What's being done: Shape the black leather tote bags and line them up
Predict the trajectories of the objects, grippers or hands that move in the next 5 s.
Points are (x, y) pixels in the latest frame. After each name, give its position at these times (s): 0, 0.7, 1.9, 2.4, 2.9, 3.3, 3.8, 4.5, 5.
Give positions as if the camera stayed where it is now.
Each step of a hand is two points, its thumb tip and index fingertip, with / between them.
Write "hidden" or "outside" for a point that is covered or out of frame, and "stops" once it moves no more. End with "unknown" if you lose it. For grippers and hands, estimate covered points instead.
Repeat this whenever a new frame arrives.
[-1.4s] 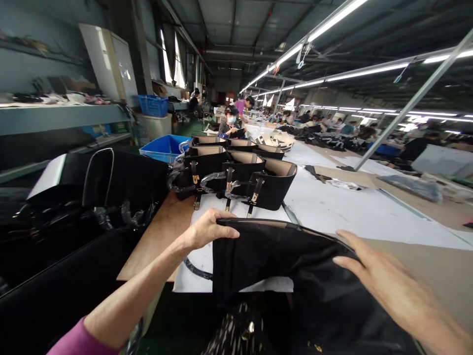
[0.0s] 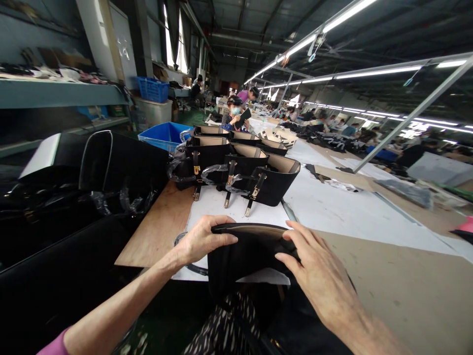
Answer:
black leather tote bag: (266, 281) (260, 277) (269, 280) (268, 266) (274, 273) (285, 282) (281, 286) (298, 290) (302, 289)
left hand: (235, 238)/(235, 235) (234, 236)/(236, 233) (245, 229)/(243, 238) (255, 227)/(254, 228) (274, 226)/(271, 229) (296, 236)/(296, 234) (302, 232)/(294, 234) stops
right hand: (282, 253)/(282, 243) (283, 236)/(288, 250) (282, 228)/(292, 242) (279, 221)/(287, 233) (318, 260)/(322, 244) (331, 252)/(328, 260) (313, 245)/(318, 245) (331, 240)/(323, 239) (326, 237)/(320, 241)

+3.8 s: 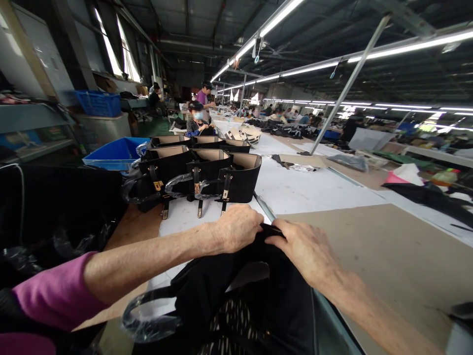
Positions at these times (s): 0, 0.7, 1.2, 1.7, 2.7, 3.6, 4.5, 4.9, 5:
black leather tote bag: (248, 291) (263, 289) (266, 287) (266, 286) (263, 285) (263, 285) (260, 290) (257, 291) (256, 290)
left hand: (260, 228)/(255, 231) (261, 224)/(256, 231) (259, 225)/(256, 232) (259, 225)/(255, 233) (256, 225)/(252, 233) (264, 223)/(256, 227) (266, 227)/(256, 232) (250, 229)/(244, 235) (251, 226)/(244, 235)
right hand: (273, 237)/(277, 235) (285, 228)/(279, 228) (280, 226)/(277, 231) (280, 226)/(277, 233) (278, 224)/(277, 231) (277, 230)/(273, 219) (267, 228)/(269, 231) (266, 225)/(270, 235) (264, 224)/(270, 235)

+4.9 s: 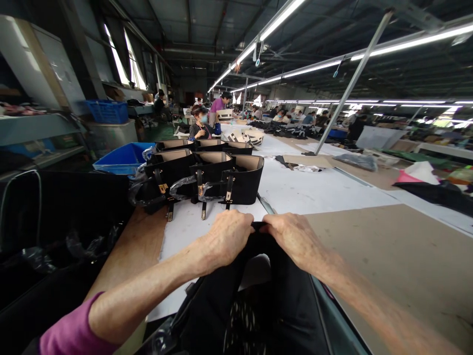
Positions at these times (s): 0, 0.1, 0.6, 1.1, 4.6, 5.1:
black leather tote bag: (259, 291) (257, 290) (238, 284) (233, 290) hidden hidden
left hand: (251, 229)/(246, 235) (252, 226)/(246, 236) (236, 242)/(225, 229) (226, 229)/(220, 236) unknown
right hand: (267, 225)/(272, 236) (265, 225)/(271, 235) (258, 218)/(267, 228) (244, 226)/(251, 228) unknown

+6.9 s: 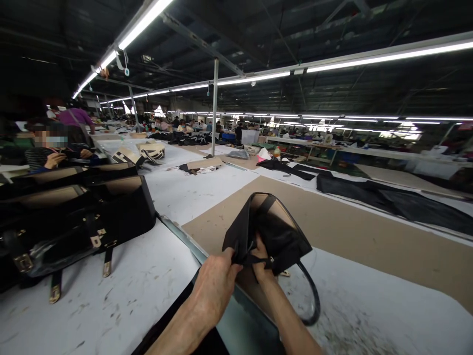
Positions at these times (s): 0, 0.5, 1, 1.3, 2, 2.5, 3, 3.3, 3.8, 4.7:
black leather tote bag: (268, 235) (262, 237) (258, 239) (258, 239) (262, 251) (275, 259) (278, 258) (275, 259) (273, 260) (273, 256)
left hand: (236, 262)/(236, 267) (224, 252)/(227, 256) (224, 269)/(227, 269) (223, 266)/(221, 242) (257, 219)/(259, 215) (258, 218)/(277, 209) (264, 213)/(260, 214) (263, 213)/(256, 210) (258, 217)/(265, 206) (269, 212)/(269, 214)
right hand: (254, 232)/(250, 226) (246, 253)/(245, 244) (244, 256)/(233, 251) (305, 267)/(311, 250) (301, 243)/(290, 224) (317, 246)/(308, 229) (314, 237)/(312, 228) (314, 234)/(311, 229) (316, 232)/(310, 231) (316, 228)/(309, 227)

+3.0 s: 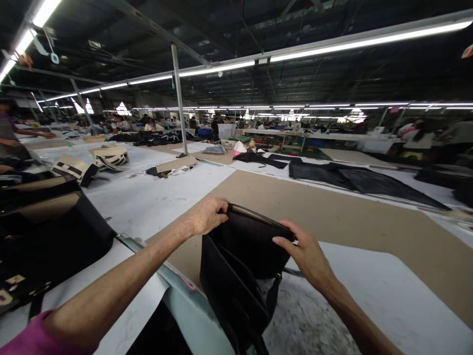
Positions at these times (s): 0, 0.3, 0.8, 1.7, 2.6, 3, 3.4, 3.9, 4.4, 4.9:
black leather tote bag: (244, 266) (241, 269) (239, 269) (238, 265) (237, 270) (236, 272) (237, 277) (239, 281) stops
left hand: (226, 218)/(222, 220) (224, 219)/(217, 217) (219, 225)/(226, 210) (229, 218)/(232, 219) (230, 218)/(233, 218) (231, 217)/(226, 220) (237, 217)/(240, 219) (239, 217)/(238, 224) (258, 238)/(261, 227) (263, 229)/(260, 232)
right hand: (278, 237)/(277, 225) (278, 234)/(276, 227) (280, 229)/(276, 228) (280, 225)/(274, 225) (259, 219)/(258, 218) (248, 218)/(250, 221) (243, 216)/(248, 225) (288, 245)/(289, 226) (276, 244)/(280, 229) (278, 232)/(276, 233)

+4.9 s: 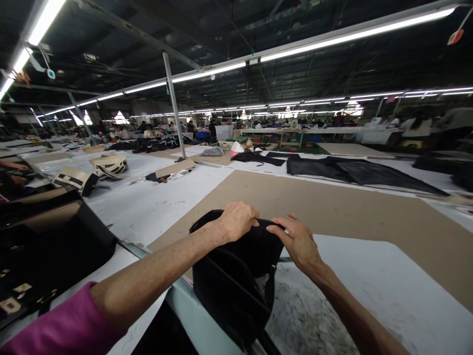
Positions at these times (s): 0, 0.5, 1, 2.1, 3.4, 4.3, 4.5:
black leather tote bag: (235, 276) (235, 278) (231, 275) (224, 276) (231, 292) (227, 295) (235, 287)
left hand: (256, 224)/(253, 227) (256, 220)/(253, 226) (210, 235)/(203, 221) (196, 228)/(195, 238) (173, 281)/(183, 270) (177, 257)/(185, 252) (179, 253)/(188, 248)
right hand: (270, 226)/(269, 227) (260, 225)/(265, 229) (242, 224)/(248, 226) (199, 225)/(202, 229) (266, 234)/(273, 236) unknown

